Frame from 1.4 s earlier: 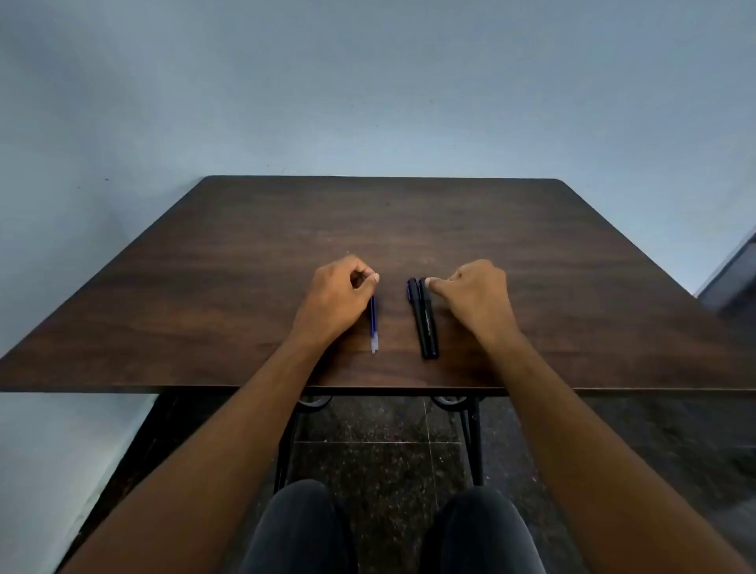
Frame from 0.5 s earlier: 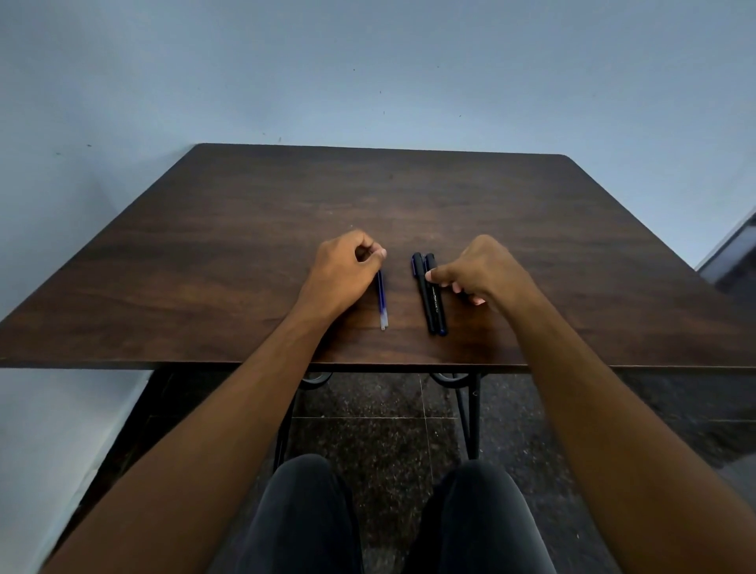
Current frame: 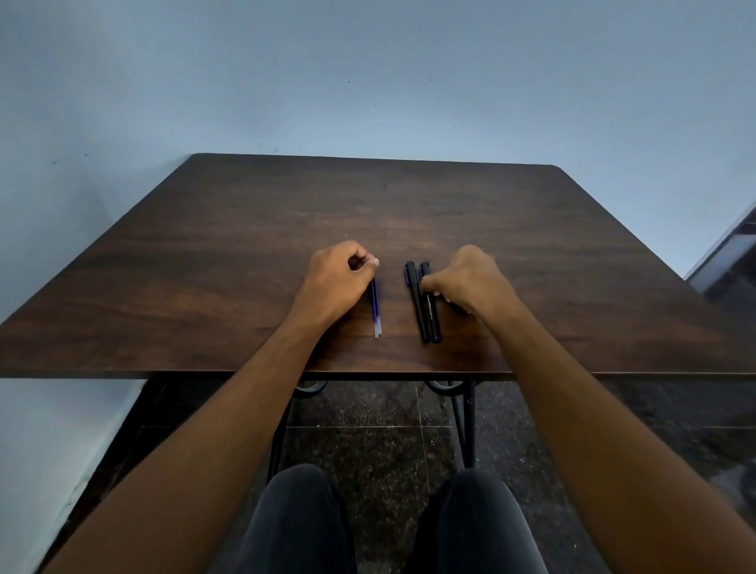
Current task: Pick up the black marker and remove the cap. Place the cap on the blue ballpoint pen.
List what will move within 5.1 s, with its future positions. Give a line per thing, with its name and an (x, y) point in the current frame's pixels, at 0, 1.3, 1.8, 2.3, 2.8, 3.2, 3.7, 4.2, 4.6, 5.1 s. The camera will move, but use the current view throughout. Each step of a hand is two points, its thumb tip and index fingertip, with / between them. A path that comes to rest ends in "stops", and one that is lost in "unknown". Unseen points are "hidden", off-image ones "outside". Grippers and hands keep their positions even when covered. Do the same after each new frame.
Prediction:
black pen barrel: (431, 308) (394, 253) (391, 255) (390, 252) (407, 248) (405, 256) (405, 255) (400, 254) (393, 253) (390, 257)
black pen cap: (425, 272) (376, 251) (374, 252) (372, 248) (346, 261) (347, 272) (336, 273) (340, 277) hidden hidden
black pen grip section with blue tip: hidden hidden hidden hidden (391, 242) (385, 251) (385, 250) (379, 248) (370, 248) (365, 254)
left hand: (375, 258)/(375, 265) (374, 249)/(377, 247) (376, 248)/(378, 247) (377, 248)/(377, 246) (335, 238)/(322, 265) (336, 252)/(324, 268) (317, 262)/(329, 262) (355, 243)/(359, 228) (376, 253)/(374, 245) (374, 256)/(371, 252)
right hand: (418, 282)/(438, 292) (393, 253)/(400, 255) (394, 258)/(404, 257) (393, 257)/(399, 247) (413, 250)/(409, 235) (409, 265)/(403, 242) (407, 263)/(401, 242) (404, 263)/(399, 242) (401, 261)/(394, 255) (402, 266)/(394, 258)

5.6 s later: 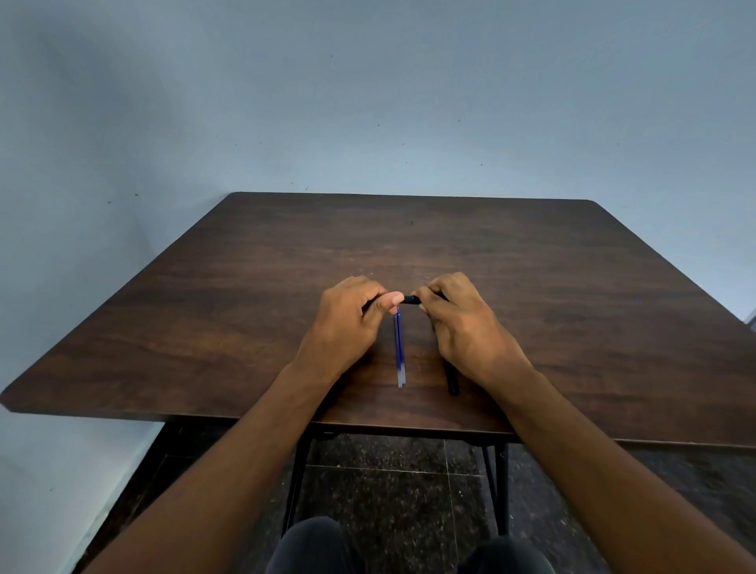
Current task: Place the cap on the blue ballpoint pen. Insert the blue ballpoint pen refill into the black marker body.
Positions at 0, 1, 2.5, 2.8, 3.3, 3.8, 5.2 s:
black pen grip section with blue tip: (390, 299) hidden (391, 293) (396, 300) (387, 294) (394, 300) (365, 335)
left hand: (398, 292)/(391, 310) (399, 293)/(392, 297) (398, 293)/(394, 288) (395, 284)/(382, 305) (395, 289)/(390, 296) (391, 281)/(379, 310) (356, 326)/(362, 325)
right hand: (431, 311)/(419, 301) (426, 312)/(415, 302) (425, 311)/(416, 293) (419, 313)/(412, 294) (421, 313)/(414, 297) (419, 316)/(407, 288) (428, 311)/(417, 291)

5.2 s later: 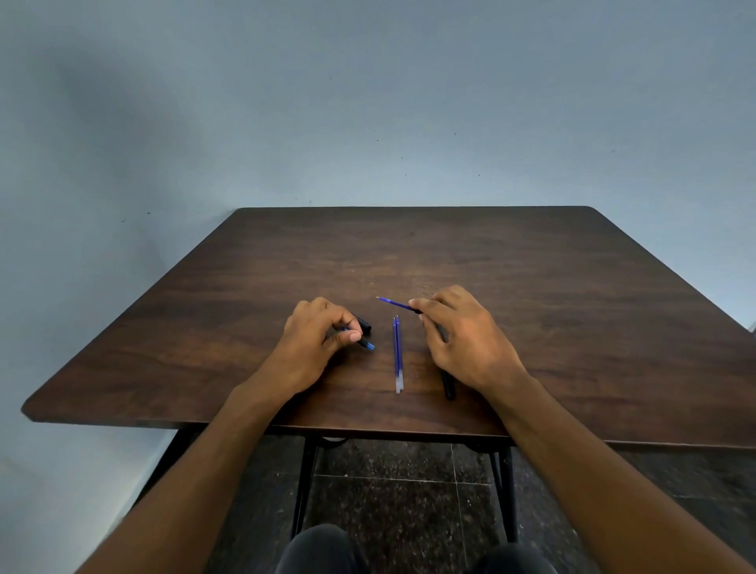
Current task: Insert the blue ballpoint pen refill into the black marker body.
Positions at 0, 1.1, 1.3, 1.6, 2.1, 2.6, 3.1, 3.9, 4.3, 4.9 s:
black pen barrel: (419, 311) (420, 310) (416, 308) (417, 291) (377, 314) (384, 316) (382, 320) (389, 327) stops
blue pen refill: (399, 304) (399, 304) (396, 300) (399, 269) (404, 272) (438, 275) (499, 308) (517, 330) (534, 343) (534, 343)
left hand: (356, 335)/(361, 334) (353, 323)/(355, 323) (363, 323)/(363, 322) (387, 318)/(382, 314) (382, 322)/(375, 314) (384, 327)/(378, 319) (385, 332)/(380, 325) stops
right hand: (424, 319)/(414, 299) (424, 317)/(414, 298) (420, 317)/(412, 295) (409, 295)/(409, 269) (390, 282)/(402, 281) (436, 274)/(432, 284) (496, 286)/(497, 300) (506, 331)/(521, 341) (513, 330)/(532, 340) (523, 330)/(538, 338)

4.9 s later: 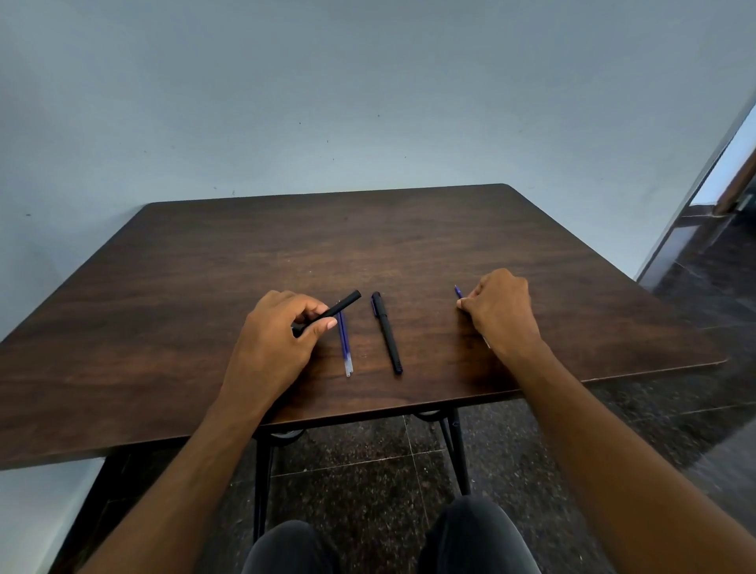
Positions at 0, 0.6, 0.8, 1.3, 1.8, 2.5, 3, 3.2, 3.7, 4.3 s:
black pen barrel: (331, 311) (320, 303) (310, 300) (306, 301) (302, 294) (306, 299) (312, 307) stops
blue pen refill: (346, 341) (346, 341) (346, 341) (346, 341) (346, 337) (362, 339) (359, 297) (363, 271) (374, 254) (368, 258)
left hand: (332, 321)/(326, 313) (318, 314)/(313, 307) (310, 308)/(303, 300) (307, 310)/(301, 304) (306, 303)/(298, 295) (310, 308)/(303, 301) (316, 318)/(306, 306) stops
right hand: (459, 301)/(472, 307) (458, 290)/(477, 313) (433, 280)/(441, 296) (345, 307)/(356, 310) (341, 312)/(353, 310) (346, 312)/(354, 306) (359, 281)/(363, 281) (366, 266)/(370, 266) (374, 248)/(380, 253) (369, 252)/(375, 254)

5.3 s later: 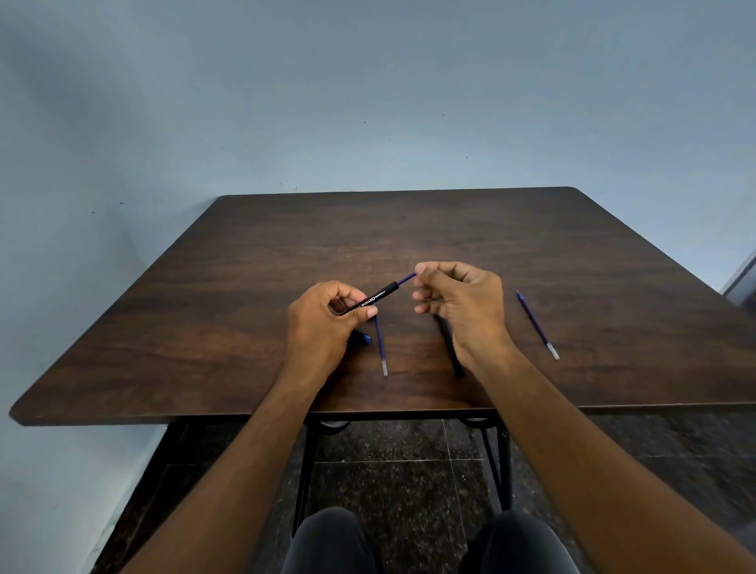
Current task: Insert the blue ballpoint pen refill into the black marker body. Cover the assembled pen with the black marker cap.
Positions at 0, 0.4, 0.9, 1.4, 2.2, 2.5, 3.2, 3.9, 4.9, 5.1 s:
black pen barrel: (373, 298) (356, 293) (342, 284) (346, 290) (353, 300) stops
black pen grip section with blue tip: (361, 337) (361, 337) (361, 337) (363, 323) (436, 261) (429, 263) (411, 272) (392, 281) stops
blue pen refill: (404, 281) (391, 280) (374, 268) (379, 279) (389, 289) (388, 288) (386, 287) hidden hidden hidden
left hand: (373, 312)/(365, 302) (361, 300)/(366, 286) (343, 293)/(352, 272) (355, 292)/(357, 273) (366, 301)/(370, 287) (367, 299)/(371, 286) (368, 303)/(365, 282) (368, 302)/(368, 280) (367, 298)/(366, 274) (365, 298)/(367, 272)
right hand: (420, 268)/(418, 271) (405, 269)/(406, 274) (361, 323)/(367, 322) (376, 329)/(378, 333) (424, 269)/(424, 272) (420, 271)/(418, 275) (403, 280)/(404, 282) (384, 287)/(386, 294) (376, 283)/(382, 289) (382, 294)/(379, 288)

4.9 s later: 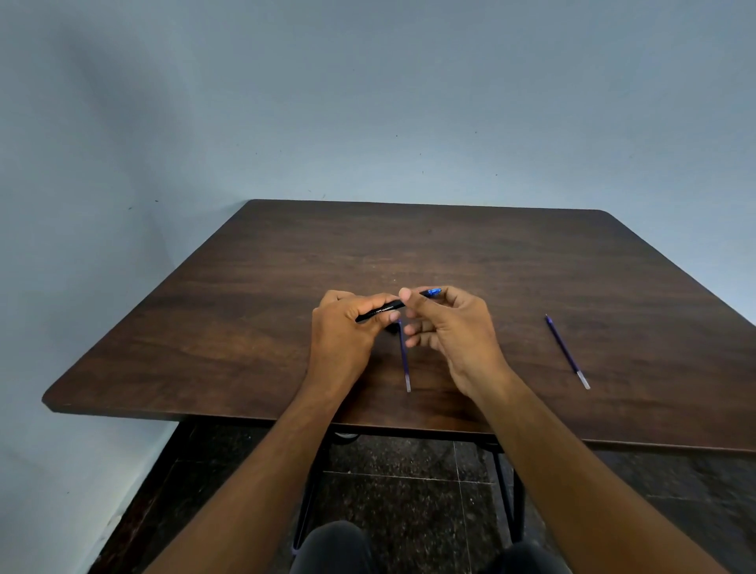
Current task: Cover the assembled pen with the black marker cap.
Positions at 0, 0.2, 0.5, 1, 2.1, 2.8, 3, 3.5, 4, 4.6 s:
black pen barrel: (379, 310) (381, 310) (379, 310) (380, 310) (379, 310) (377, 308) (378, 309) (379, 309) (381, 311) (353, 301)
black pen cap: (392, 328) (392, 328) (392, 328) (392, 328) (392, 328) (392, 328) (392, 328) (392, 328) (392, 328) (373, 316)
black pen grip section with blue tip: (423, 295) (424, 295) (424, 294) (423, 293) (419, 296) (416, 291) (417, 293) (420, 291) (421, 292) (379, 277)
left hand: (394, 310)/(395, 286) (392, 310)/(397, 285) (394, 310)/(395, 284) (394, 310)/(394, 286) (393, 312)/(395, 287) (392, 309)/(391, 283) (394, 311)/(389, 281) (394, 311)/(386, 276) (387, 310)/(384, 298) (365, 299)/(365, 289)
right hand: (405, 297)/(410, 303) (409, 308)/(407, 302) (402, 293)/(405, 310) (404, 296)/(406, 309) (405, 308)/(405, 301) (400, 298)/(403, 296) (400, 301)/(403, 302) (399, 290)/(403, 300) (395, 286)/(406, 309) (379, 317)/(388, 313)

